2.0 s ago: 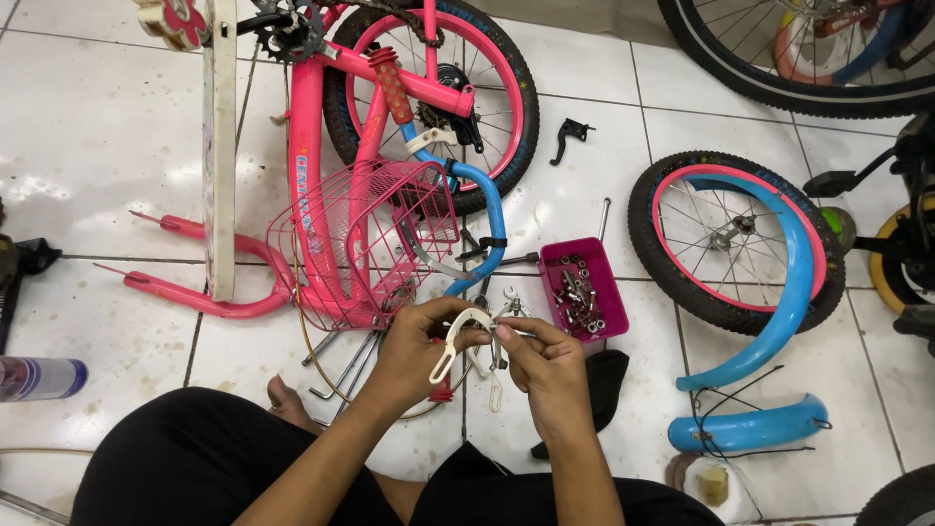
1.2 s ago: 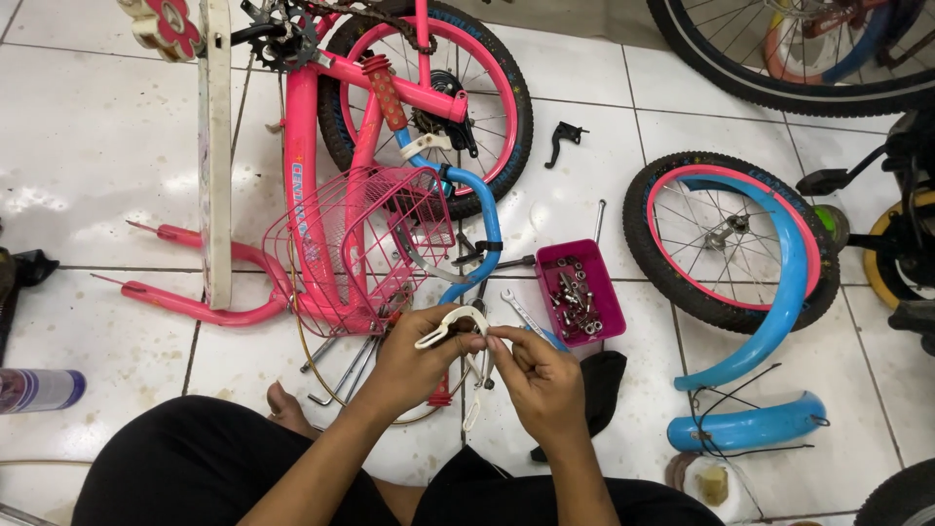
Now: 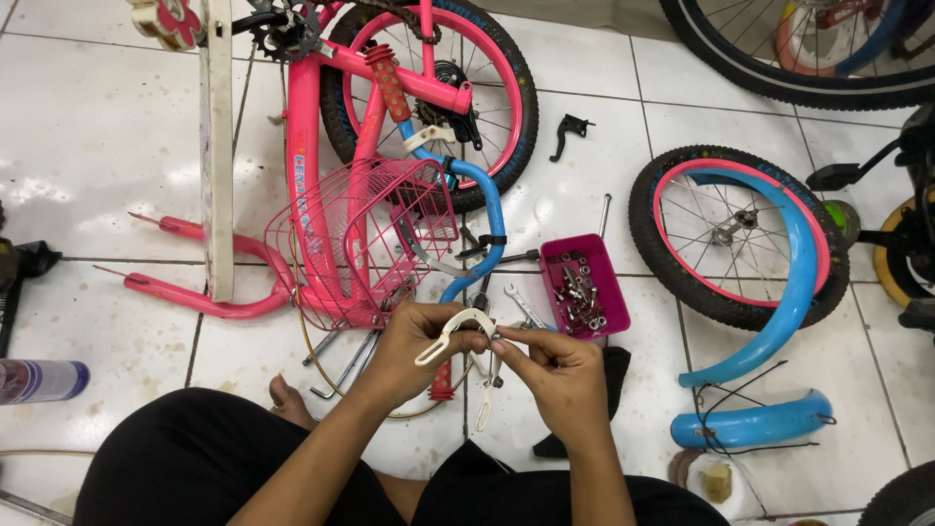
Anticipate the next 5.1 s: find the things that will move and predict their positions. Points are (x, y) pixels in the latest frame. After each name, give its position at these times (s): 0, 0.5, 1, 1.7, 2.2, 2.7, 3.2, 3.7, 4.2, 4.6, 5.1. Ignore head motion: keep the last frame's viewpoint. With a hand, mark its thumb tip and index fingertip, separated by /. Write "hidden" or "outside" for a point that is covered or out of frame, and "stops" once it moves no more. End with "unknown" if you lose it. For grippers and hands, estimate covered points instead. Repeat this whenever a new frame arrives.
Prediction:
white brake caliper: (476, 324) (480, 325) (479, 342) (481, 330) (485, 332) (485, 328) (498, 337) (501, 321) (501, 311) (493, 309) (486, 306)
left hand: (486, 343)/(489, 336) (484, 342)/(489, 331) (490, 359)/(499, 327) (489, 350)/(494, 330) (480, 347)/(484, 331) (424, 276)/(462, 269) (475, 328)/(493, 320) (472, 335)/(492, 316) (472, 331)/(489, 308) (473, 348)/(496, 291) (477, 334)/(480, 316)
right hand: (498, 348)/(500, 330) (494, 352)/(501, 322) (499, 359)/(505, 331) (496, 363)/(507, 329) (488, 364)/(508, 382) (506, 352)/(514, 345) (502, 349)/(508, 335) (517, 336)/(541, 287) (491, 334)/(496, 322) (493, 337)/(496, 325) (490, 337)/(482, 327)

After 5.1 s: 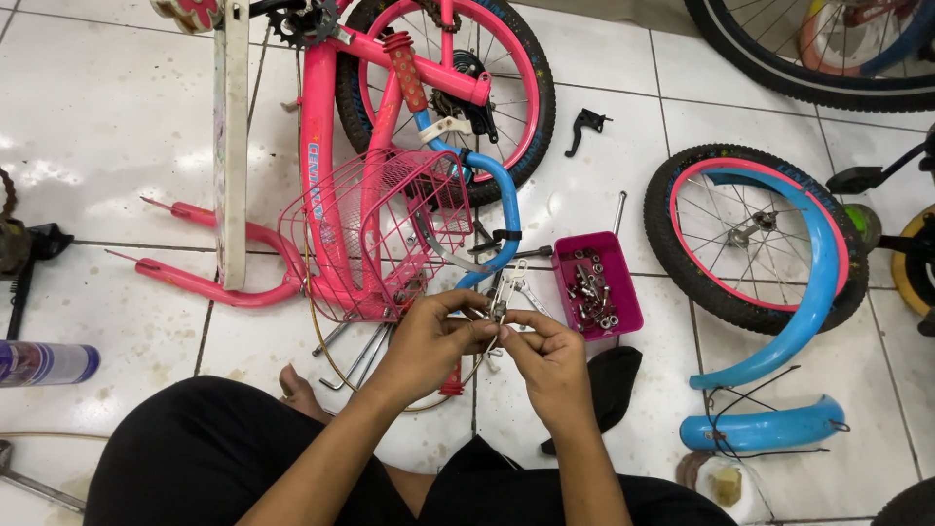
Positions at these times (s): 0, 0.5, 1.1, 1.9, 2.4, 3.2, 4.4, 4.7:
left hand: (491, 329)/(495, 311) (491, 324)/(498, 310) (497, 342)/(503, 305) (499, 349)/(496, 312) (501, 349)/(499, 317) (495, 325)/(505, 284) (496, 325)/(493, 274) (493, 318)/(504, 288)
right hand: (504, 332)/(496, 322) (507, 333)/(503, 316) (513, 328)/(514, 312) (510, 326)/(508, 311) (513, 329)/(510, 312) (519, 325)/(514, 303) (515, 325)/(509, 310) (508, 328)/(499, 308)

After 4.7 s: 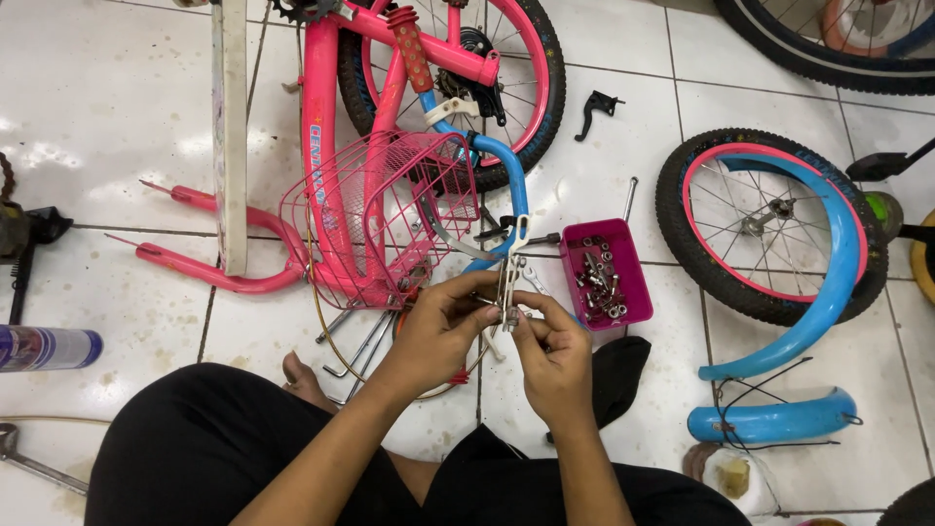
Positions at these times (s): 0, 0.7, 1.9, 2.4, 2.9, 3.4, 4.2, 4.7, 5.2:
left hand: (500, 309)/(511, 278) (503, 331)/(518, 285) (488, 320)/(487, 296) (491, 321)/(497, 297) (490, 324)/(499, 299) (487, 324)/(499, 303) (495, 327)/(501, 288) stops
right hand: (515, 319)/(505, 299) (508, 317)/(504, 304) (540, 315)/(555, 290) (509, 327)/(528, 297) (501, 330)/(519, 295) (499, 329)/(503, 315) (499, 324)/(497, 311) (501, 319)/(500, 309) (505, 306)/(496, 334)

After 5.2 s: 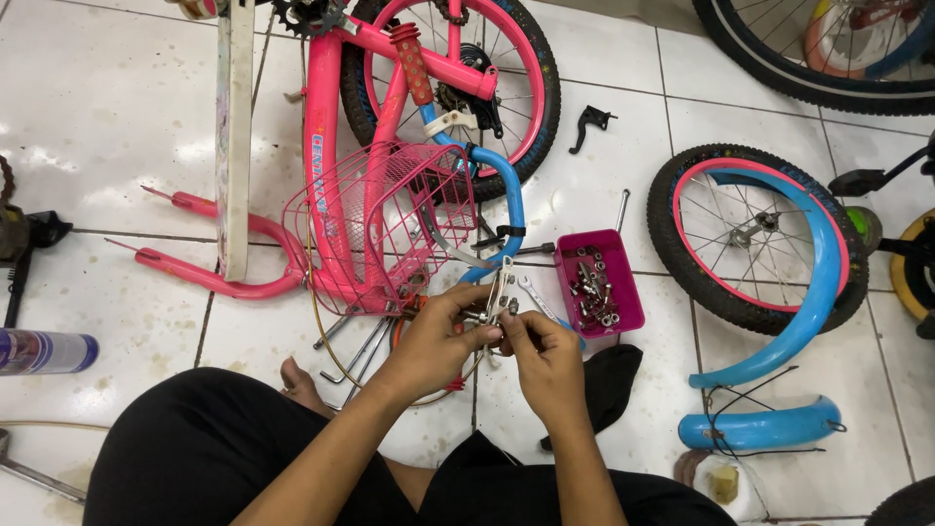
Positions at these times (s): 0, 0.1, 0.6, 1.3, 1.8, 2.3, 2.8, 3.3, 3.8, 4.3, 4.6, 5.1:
right hand: (506, 313)/(497, 340) (522, 310)/(505, 337) (517, 316)/(503, 344) (503, 323)/(497, 332) (523, 319)/(504, 351) (535, 315)/(506, 329) (529, 320)/(505, 324) (547, 312)/(529, 313) (523, 339)/(518, 323) (516, 315)/(516, 307) (516, 321)/(516, 310) (511, 323)/(513, 314)

